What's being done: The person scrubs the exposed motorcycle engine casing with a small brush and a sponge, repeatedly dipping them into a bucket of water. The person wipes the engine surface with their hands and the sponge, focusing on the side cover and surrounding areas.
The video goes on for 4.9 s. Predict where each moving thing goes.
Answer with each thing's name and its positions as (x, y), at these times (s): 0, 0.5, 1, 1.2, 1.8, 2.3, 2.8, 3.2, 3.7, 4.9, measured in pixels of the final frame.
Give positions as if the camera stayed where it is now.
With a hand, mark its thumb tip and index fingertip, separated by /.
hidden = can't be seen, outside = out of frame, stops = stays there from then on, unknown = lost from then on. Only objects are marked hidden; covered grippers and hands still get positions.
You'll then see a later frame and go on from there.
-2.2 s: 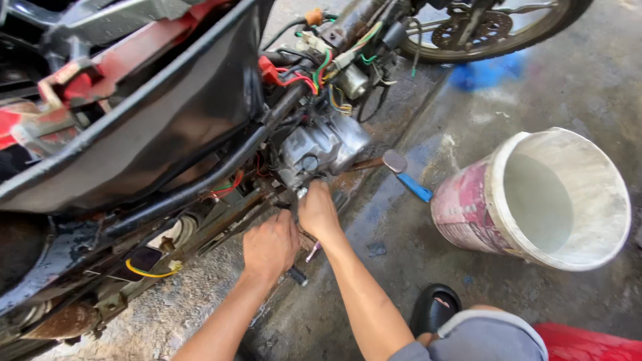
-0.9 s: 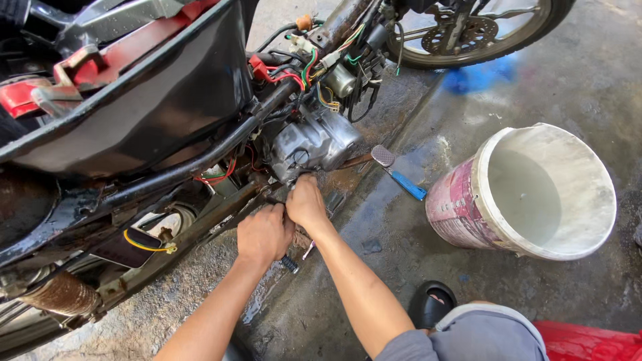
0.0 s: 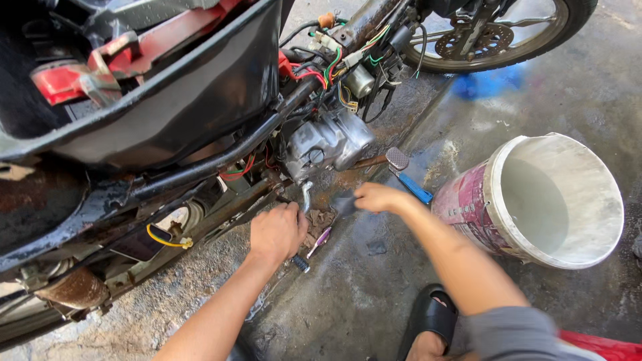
dark gray scouring pad: (344, 206) (554, 188) (523, 232) (475, 165) (525, 132) (520, 223) (384, 136) (370, 192) hidden (369, 146)
left hand: (300, 218)/(293, 221) (308, 218)/(295, 216) (326, 164)/(328, 152) (322, 166)/(338, 143) (338, 162)/(343, 143) (343, 168)/(363, 160) (333, 158)/(337, 157) (385, 179)/(365, 159) (335, 160)/(342, 152) (361, 158)/(371, 133)
right hand: (359, 203)/(363, 208) (538, 191)/(537, 188) (508, 225)/(496, 208) (469, 157)/(462, 149) (535, 127)/(524, 114) (509, 220)/(498, 212) (386, 132)/(378, 118) (374, 188)/(370, 172) (388, 140)/(390, 134) (389, 138)/(387, 137)

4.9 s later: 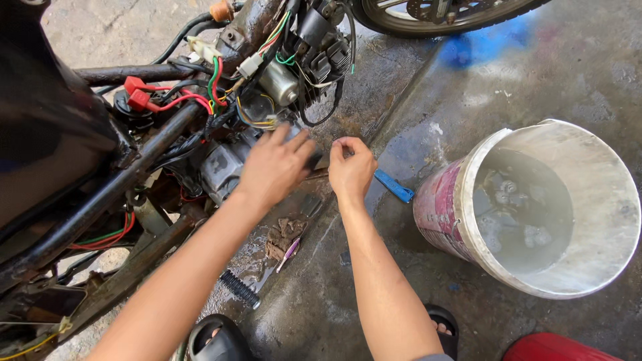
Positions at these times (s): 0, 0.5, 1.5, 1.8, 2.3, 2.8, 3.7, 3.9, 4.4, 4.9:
dark gray scouring pad: (313, 159) (301, 171) (323, 152) (293, 180) (305, 166) hidden hidden hidden hidden (299, 171)
left hand: (306, 174)/(313, 144) (296, 183)/(305, 147) (319, 159)/(313, 149) (290, 192)/(305, 155) (304, 180)/(306, 157) (318, 151)/(317, 147) (297, 171)/(310, 151) (315, 152)/(318, 150) (303, 171)/(318, 139) (288, 185)/(307, 153)

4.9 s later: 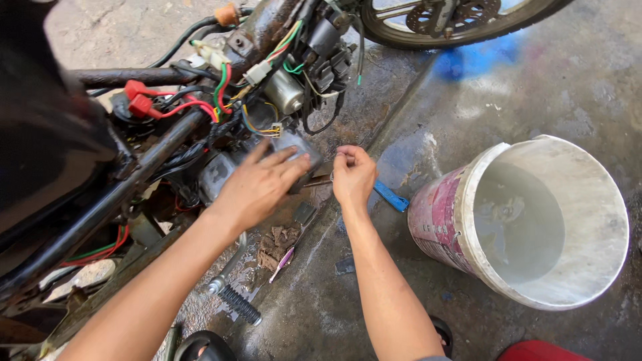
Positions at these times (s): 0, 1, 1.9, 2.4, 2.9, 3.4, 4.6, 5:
dark gray scouring pad: (299, 182) hidden hidden hidden hidden hidden (309, 192) (298, 218)
left hand: (287, 195)/(308, 164) (313, 180)/(317, 159) (315, 164)/(317, 153) (306, 178)/(322, 138) (296, 190)/(314, 153) (314, 163)/(327, 145) (303, 176)/(301, 156) (253, 195)/(247, 181)
right hand: (339, 158)/(337, 153) (342, 155)/(340, 151) (340, 158)/(336, 152) (340, 159)/(334, 153) (339, 159)/(333, 153) (338, 161)/(331, 155) (294, 207)/(290, 194) (306, 217)/(307, 206)

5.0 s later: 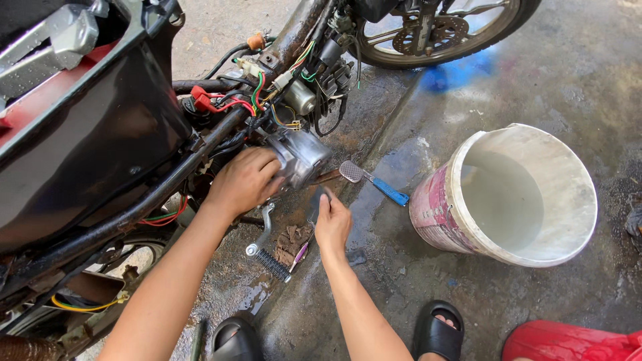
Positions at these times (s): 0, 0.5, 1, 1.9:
right hand: (325, 198)/(324, 191) (290, 172)/(309, 176) (306, 162)/(324, 166) (305, 166)/(320, 167)

